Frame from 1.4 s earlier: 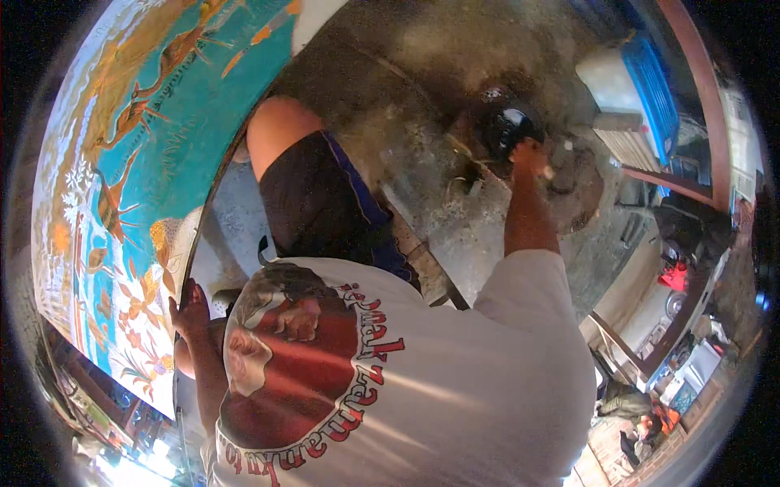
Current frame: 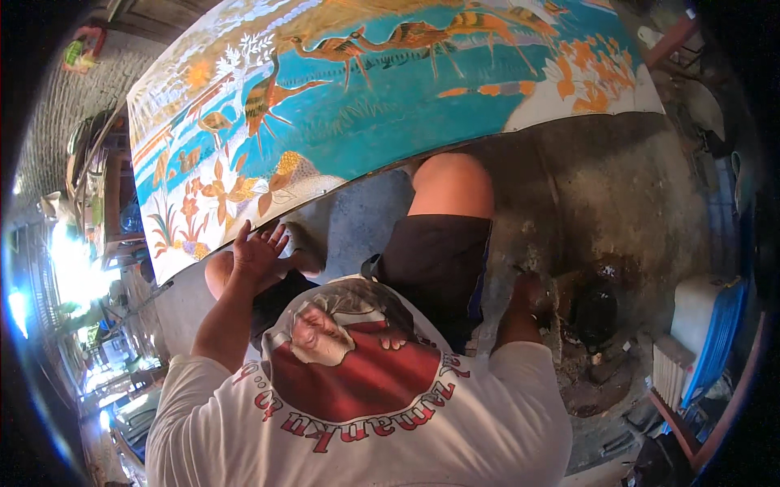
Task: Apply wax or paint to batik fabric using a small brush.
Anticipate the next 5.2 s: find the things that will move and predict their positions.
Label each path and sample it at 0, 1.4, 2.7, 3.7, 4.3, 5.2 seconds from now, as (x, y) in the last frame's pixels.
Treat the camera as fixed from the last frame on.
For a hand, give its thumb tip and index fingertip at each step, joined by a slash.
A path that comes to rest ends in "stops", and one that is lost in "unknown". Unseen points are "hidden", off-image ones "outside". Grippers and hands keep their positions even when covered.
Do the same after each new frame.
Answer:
left hand: (247, 221)/(269, 220) (241, 214)/(268, 215) (253, 220)/(274, 220) (257, 219)/(277, 218) (259, 219)/(278, 219) (262, 217)/(283, 213)
right hand: (523, 274)/(526, 274) (510, 285)/(503, 287) (502, 299)/(506, 300) (505, 309)/(511, 304) (512, 301)/(518, 297) (529, 274)/(531, 271)

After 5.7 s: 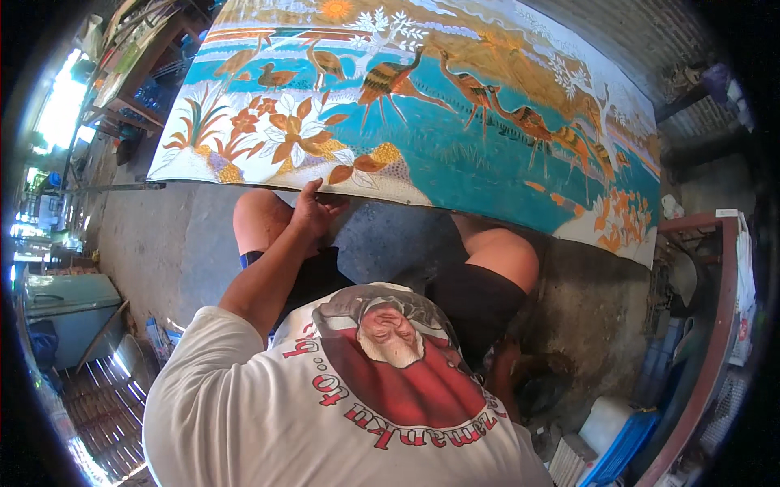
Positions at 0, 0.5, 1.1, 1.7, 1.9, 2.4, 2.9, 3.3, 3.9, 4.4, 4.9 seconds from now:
small dark-handled brush: hidden hidden (495, 320) (529, 315) (548, 338) (536, 369) (524, 395) (535, 358) (551, 271) (543, 250) (536, 221)
left hand: (319, 179)/(331, 181) (316, 179)/(330, 176) (308, 179)/(322, 177) (305, 176)/(319, 176) (303, 173)/(318, 177) (304, 167)/(322, 183) (325, 200)/(328, 211) (306, 194)/(304, 197) (282, 213)/(281, 201) (285, 226)/(281, 208) (288, 227)/(283, 207)
right hand: (508, 333)/(506, 330) (509, 329)/(509, 328) (505, 326)/(504, 326) (542, 328)/(539, 323) (558, 350)/(556, 345) (540, 403)/(540, 397) (526, 396)/(528, 395) (531, 399)/(529, 399) (553, 294)/(551, 283) (551, 265)/(551, 258) (550, 240)/(549, 231)

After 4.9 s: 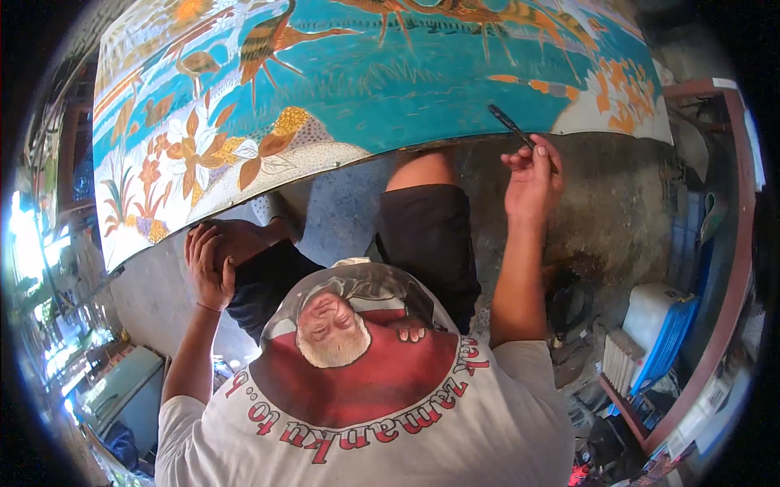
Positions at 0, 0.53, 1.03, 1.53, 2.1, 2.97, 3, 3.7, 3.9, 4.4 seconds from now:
small dark-handled brush: (514, 128) (424, 99) (406, 105) (402, 110) (407, 104) (418, 101) (421, 97) (433, 101) (440, 105) (438, 107)
right hand: (539, 148)/(535, 136) (439, 107)/(433, 96) (406, 127)/(410, 105) (405, 132)/(404, 110) (410, 125)/(410, 104) (420, 120)/(420, 100) (422, 120)/(422, 100) (436, 118)/(436, 102) (441, 122)/(442, 105) (450, 123)/(448, 107)

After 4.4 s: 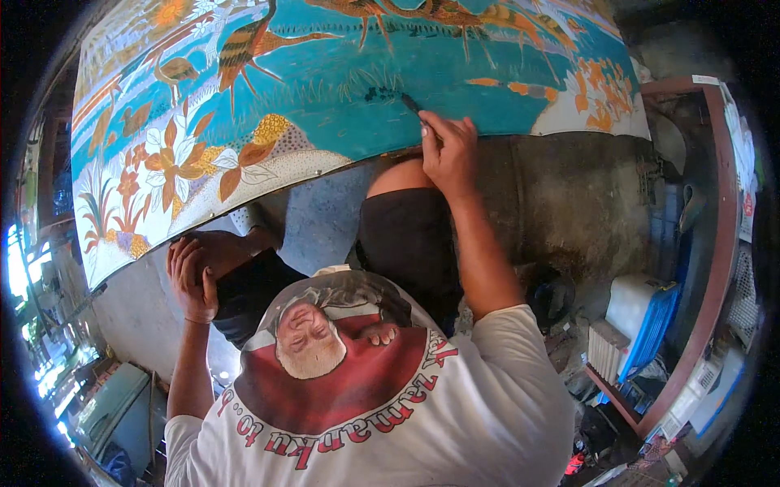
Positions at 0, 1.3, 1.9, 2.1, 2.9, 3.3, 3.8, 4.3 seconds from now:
small dark-handled brush: (418, 112) (458, 102) (430, 105) (425, 105) (401, 99) (380, 100) (391, 111) (388, 105)
left hand: (207, 266)/(200, 248) (381, 184)/(376, 126) (385, 176)/(375, 128) stops
right hand: (430, 128)/(428, 112) (461, 117)/(461, 104) (435, 120)/(433, 106) (432, 120)/(430, 108) (410, 113)/(405, 102) (393, 109)/(387, 98) (405, 121)/(398, 111) (406, 114)/(401, 105)

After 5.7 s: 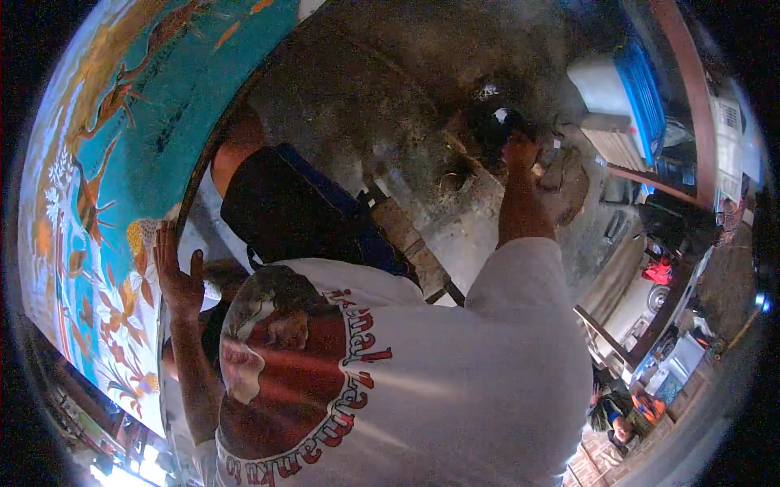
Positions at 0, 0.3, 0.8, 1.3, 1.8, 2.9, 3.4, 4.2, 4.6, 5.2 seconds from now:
small dark-handled brush: hidden hidden (390, 177) (317, 163) (170, 150) (164, 164) (156, 170) (156, 181) (151, 184) (150, 188)
left hand: (193, 250)/(172, 223) (196, 251)/(173, 223) (202, 253)/(174, 224) (212, 215)/(175, 192) (214, 219)/(177, 199) stops
right hand: (512, 134)/(515, 136) (517, 129)/(508, 129) (401, 169)/(406, 168) (403, 80)/(389, 80) (188, 149)/(178, 139) (177, 162)/(169, 153) (171, 171)/(162, 163) (168, 176)/(160, 170) (164, 180)/(156, 175) (162, 184)/(154, 180)

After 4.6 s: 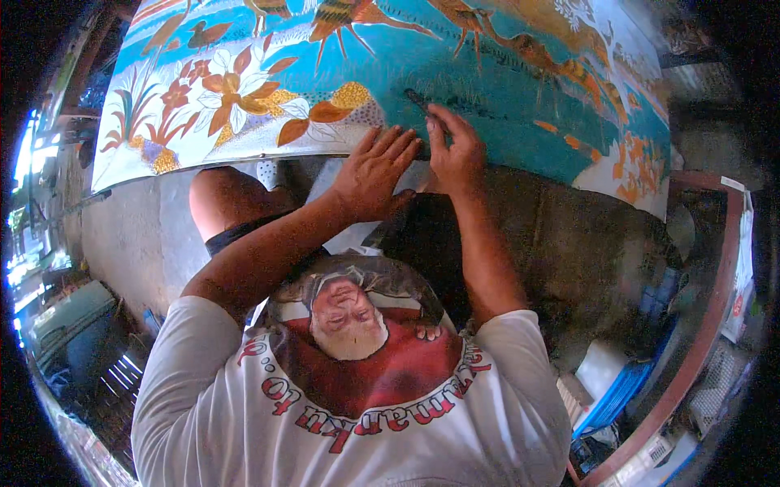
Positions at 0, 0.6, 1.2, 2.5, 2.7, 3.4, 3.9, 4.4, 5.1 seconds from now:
small dark-handled brush: (423, 106) (417, 105) (415, 107) (399, 94) (394, 94) (380, 88) (390, 97) (386, 93) (380, 85)
left hand: (409, 191)/(416, 141) (411, 191)/(418, 142) (410, 192)/(417, 141) (413, 192)/(416, 144) (414, 192)/(417, 145) (413, 193)/(415, 151) (416, 190)/(417, 142) (383, 162)/(369, 117) (384, 163)/(367, 119)
right hand: (434, 123)/(433, 110) (428, 121)/(426, 107) (432, 121)/(428, 109) (411, 106)/(407, 96) (409, 105)/(404, 97) (395, 99)/(388, 90) (413, 99)/(406, 91) (405, 98)/(399, 90) (401, 94)/(394, 86)

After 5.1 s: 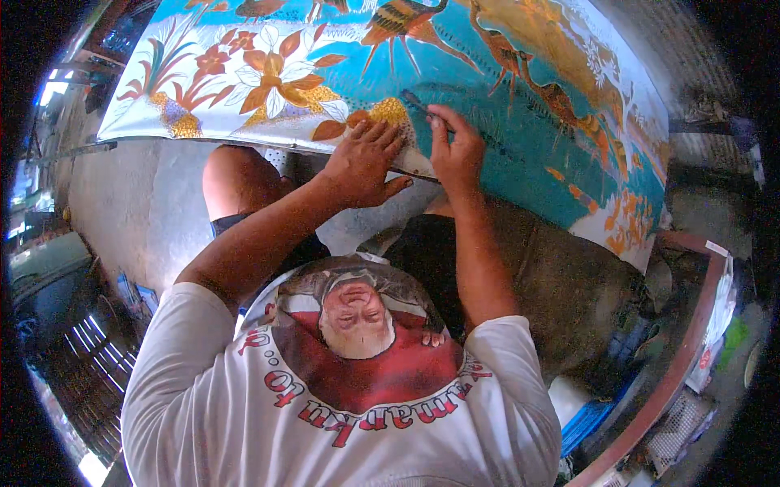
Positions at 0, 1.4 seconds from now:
small dark-handled brush: (420, 106) (385, 107)
right hand: (438, 120)/(433, 111) (406, 118)/(400, 107)

